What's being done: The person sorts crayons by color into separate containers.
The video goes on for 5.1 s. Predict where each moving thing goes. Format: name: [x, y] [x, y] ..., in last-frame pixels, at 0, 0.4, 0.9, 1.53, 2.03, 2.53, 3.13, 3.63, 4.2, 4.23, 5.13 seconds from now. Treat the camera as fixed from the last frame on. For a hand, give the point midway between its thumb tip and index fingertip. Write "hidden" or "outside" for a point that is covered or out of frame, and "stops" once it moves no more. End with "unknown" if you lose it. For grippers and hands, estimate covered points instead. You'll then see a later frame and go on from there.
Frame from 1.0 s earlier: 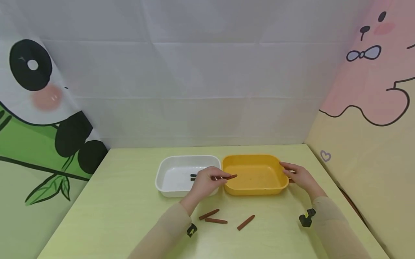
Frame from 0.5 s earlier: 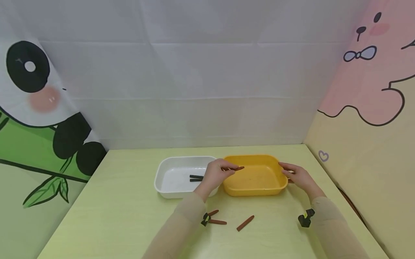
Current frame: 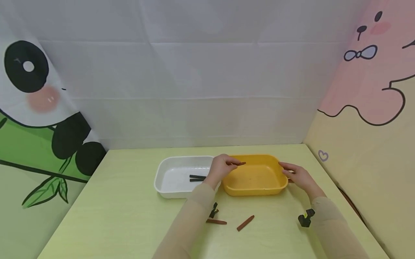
brown crayon: [216, 222] [216, 222] [216, 222] [216, 222] [216, 222] [216, 222] [216, 222] [216, 222] [218, 221] [218, 221] [222, 210]
left hand: [233, 164] [234, 164] [234, 162] [229, 170] [221, 180] [217, 194] [218, 212] [214, 219] [215, 221] [215, 221] [220, 210]

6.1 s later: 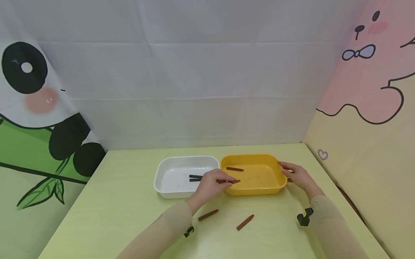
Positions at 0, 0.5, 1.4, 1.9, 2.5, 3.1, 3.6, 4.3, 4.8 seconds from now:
brown crayon: [229, 181] [234, 172] [239, 166] [240, 167] [239, 179] hidden hidden hidden hidden
left hand: [228, 182] [233, 173] [237, 167] [238, 167] [237, 164] [234, 166] [230, 173] [216, 184] [208, 199]

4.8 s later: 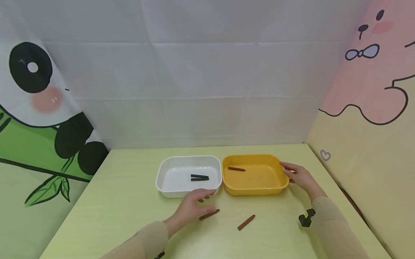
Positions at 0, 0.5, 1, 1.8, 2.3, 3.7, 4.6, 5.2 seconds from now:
brown crayon: [209, 214] [209, 214] [209, 214] [210, 214] [212, 213] [230, 179] [241, 166] [241, 166]
left hand: [210, 198] [207, 208] [208, 211] [207, 214] [210, 214] [227, 179] [237, 166] [237, 167]

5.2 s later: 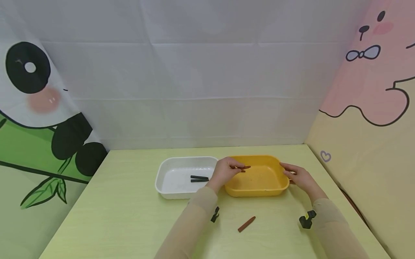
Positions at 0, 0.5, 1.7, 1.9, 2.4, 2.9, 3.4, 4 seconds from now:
brown crayon: [241, 168] [242, 168] [245, 186] stops
left hand: [237, 168] [237, 168] [248, 173] [250, 176] [255, 189] [253, 202] [247, 214] [246, 221]

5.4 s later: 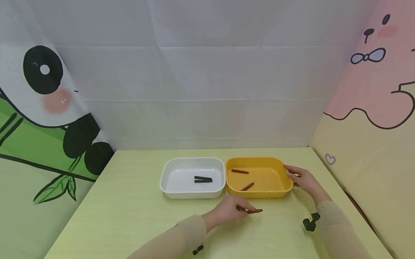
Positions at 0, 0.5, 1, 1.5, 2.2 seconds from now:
brown crayon: [250, 211] [246, 187] [246, 173] [246, 171] [245, 168]
left hand: [246, 212] [241, 188] [241, 175] [240, 172] [239, 168]

